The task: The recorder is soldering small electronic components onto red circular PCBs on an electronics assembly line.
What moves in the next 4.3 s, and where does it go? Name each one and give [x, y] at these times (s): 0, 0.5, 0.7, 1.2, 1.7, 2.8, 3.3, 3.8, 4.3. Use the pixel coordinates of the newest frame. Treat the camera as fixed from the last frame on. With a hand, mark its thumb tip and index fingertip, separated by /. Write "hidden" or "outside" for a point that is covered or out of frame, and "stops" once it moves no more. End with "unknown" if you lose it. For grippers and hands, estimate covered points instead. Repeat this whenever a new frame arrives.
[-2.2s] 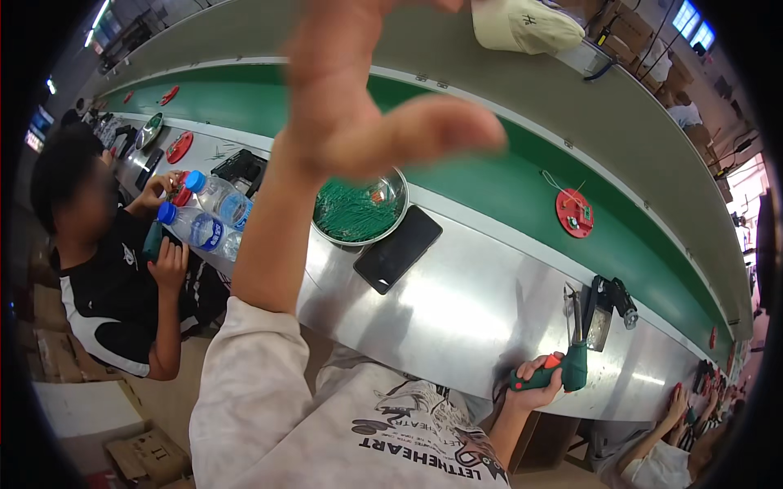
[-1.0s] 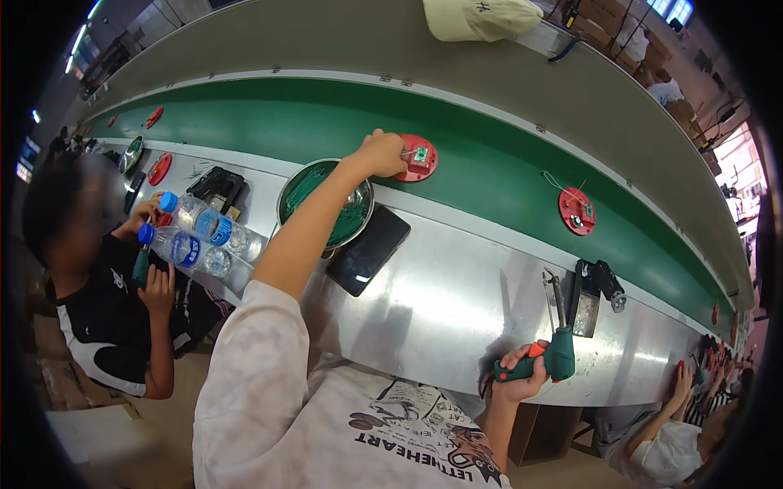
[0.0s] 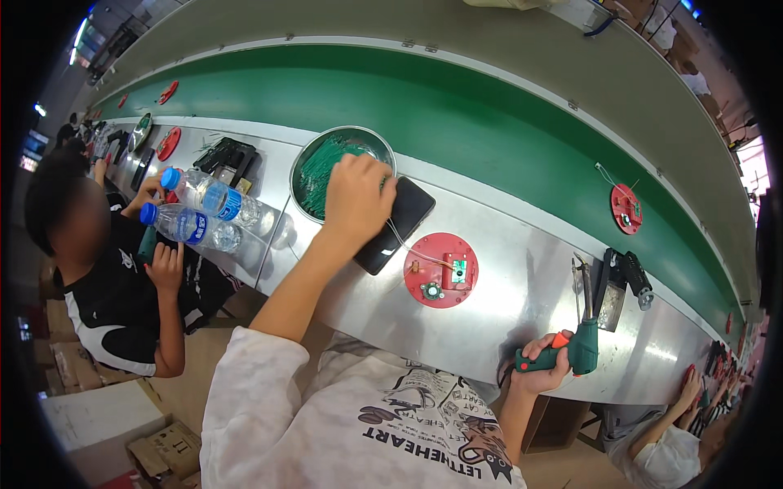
green soldering gun: [582, 347] [582, 344] [582, 344] [583, 341] [590, 338] [532, 351] [534, 347] [546, 350] [539, 349]
left hand: [392, 184]/[388, 178] [350, 142]/[351, 139] [350, 170]/[353, 165] [358, 179]/[362, 175] [381, 183]/[387, 174] [456, 266]/[457, 261] [460, 263]/[459, 260] [459, 262]/[460, 259] [458, 265]/[466, 257]
right hand: [567, 350]/[566, 331] [567, 347]/[565, 329] [568, 347]/[565, 328] [570, 345]/[565, 326] [577, 344]/[571, 321] [501, 360]/[506, 339] [502, 358]/[508, 338] [515, 359]/[520, 336] [508, 358]/[515, 333]

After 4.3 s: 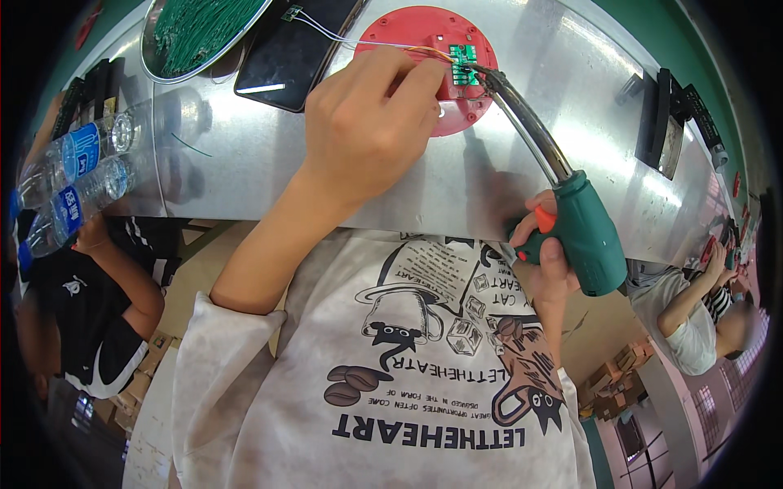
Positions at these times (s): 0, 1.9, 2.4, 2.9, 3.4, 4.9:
green soldering gun: [586, 227] [621, 214] [626, 202] [626, 203] [658, 223] [623, 206]
red circular board with electronics: [429, 66] [429, 66] [442, 60] [453, 60] [480, 67] hidden
left hand: [424, 88]/[437, 70] [424, 91]/[435, 75] [422, 82]/[434, 73] [424, 86]/[423, 80] [404, 92]/[409, 79] unknown
right hand: [543, 244]/[542, 194] [588, 232]/[573, 187] [607, 217]/[581, 180] [607, 217]/[581, 179] [643, 229]/[627, 189] [615, 208]/[597, 186]

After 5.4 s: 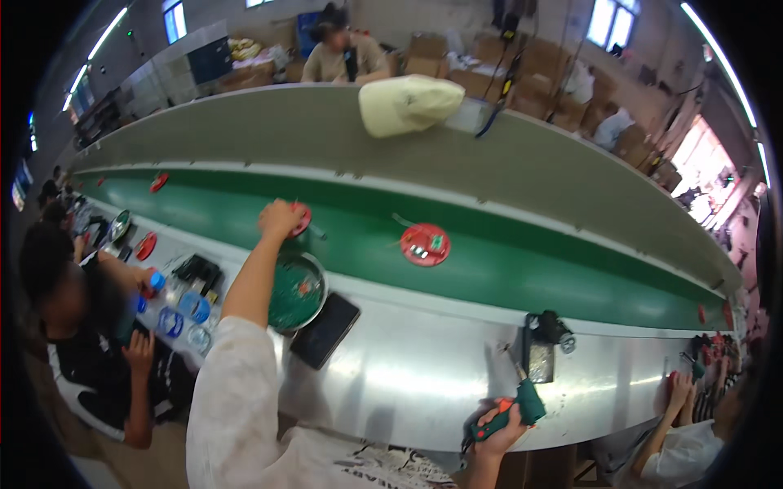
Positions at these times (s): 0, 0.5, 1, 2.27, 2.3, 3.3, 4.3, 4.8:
green soldering gun: [527, 401] [525, 401] [533, 402] [527, 404] [526, 405] [519, 399] [514, 392] [516, 394]
red circular board with electronics: [297, 219] [335, 254] [376, 363] stops
left hand: [303, 210]/[284, 208] [329, 251]/[337, 228] [409, 337]/[450, 299] [275, 242]/[255, 226] [263, 234]/[245, 221] [294, 296]/[295, 294] [309, 301]/[306, 299] [311, 293]/[309, 291]
right hand: [519, 405]/[507, 402] [514, 401]/[505, 400] [527, 401]/[510, 398] [520, 406]/[502, 402] [521, 405]/[503, 402] [513, 402]/[498, 399] [510, 395]/[493, 398] [508, 392]/[493, 392]

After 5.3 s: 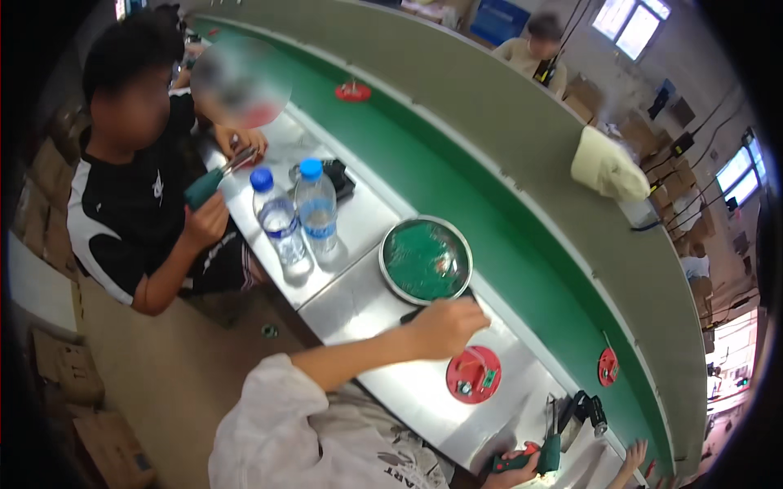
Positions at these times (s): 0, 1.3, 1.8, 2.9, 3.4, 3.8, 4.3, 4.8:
green soldering gun: [549, 452] [492, 456] [494, 456] [500, 460] [492, 459] [489, 459] [498, 459] [523, 450]
left hand: [475, 329]/[483, 324] [465, 377]/[471, 373] [461, 379]/[472, 372] [468, 368]/[480, 363] [465, 381]/[476, 376] stops
right hand: [541, 453]/[530, 445] [470, 451]/[478, 443] [473, 454]/[479, 444] [479, 456]/[487, 441] [470, 455]/[473, 448] [468, 455]/[472, 448] [476, 457]/[483, 445] [509, 451]/[504, 439]

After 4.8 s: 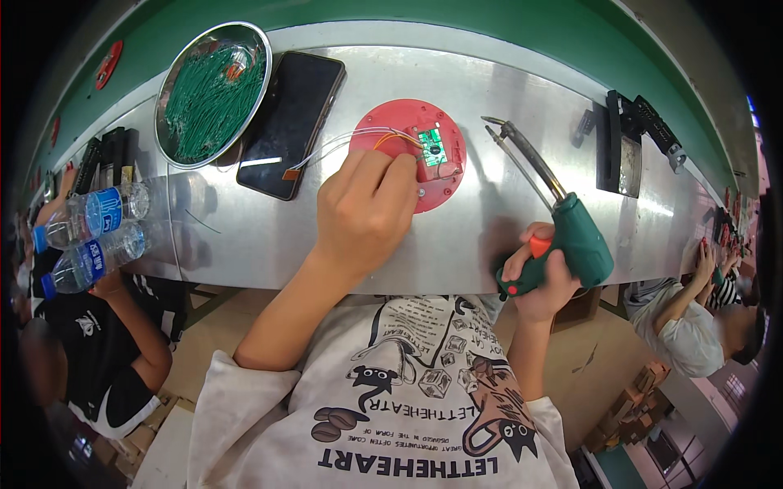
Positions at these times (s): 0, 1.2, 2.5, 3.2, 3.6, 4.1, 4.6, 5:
green soldering gun: [579, 237] [603, 248] [615, 276] [636, 296] [621, 290] [614, 287] [624, 279] [628, 281]
red circular board with electronics: [109, 64] [109, 64] [109, 64] [109, 64] [109, 64] [109, 64] [109, 64] outside
left hand: [406, 175]/[408, 163] [391, 142]/[389, 104] [364, 292]/[371, 279] [462, 248]/[478, 249] [615, 169]/[618, 166] [610, 160]/[613, 153] outside [229, 0]/outside
right hand: [556, 252]/[538, 226] [587, 250]/[567, 227] [600, 275]/[590, 248] [628, 287]/[621, 265] [613, 283]/[613, 267] [604, 278]/[607, 263] [617, 273]/[607, 255] [621, 276]/[609, 258]

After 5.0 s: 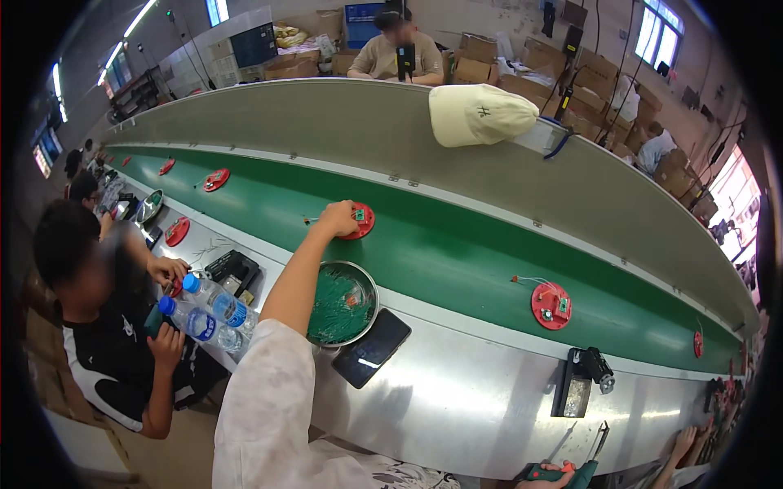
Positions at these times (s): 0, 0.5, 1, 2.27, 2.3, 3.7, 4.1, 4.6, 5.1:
green soldering gun: [580, 476] [581, 477] [582, 473] [585, 472] [585, 472] [577, 475] [513, 461] [493, 453] [493, 450]
red circular board with electronics: [356, 220] [383, 234] [437, 392] [421, 390] stops
left hand: [356, 224]/[350, 206] [390, 227]/[382, 237] [445, 380]/[438, 376] [319, 283]/[320, 279] [321, 281]/[322, 278] [385, 372]/[386, 370] [425, 402]/[424, 401] stops
right hand: [573, 473]/[565, 463] [575, 469]/[566, 461] [575, 467]/[570, 457] [578, 468]/[574, 458] [578, 468]/[574, 458] [567, 474]/[566, 462] [494, 465]/[501, 450] [475, 460]/[477, 446] [471, 459]/[474, 450]

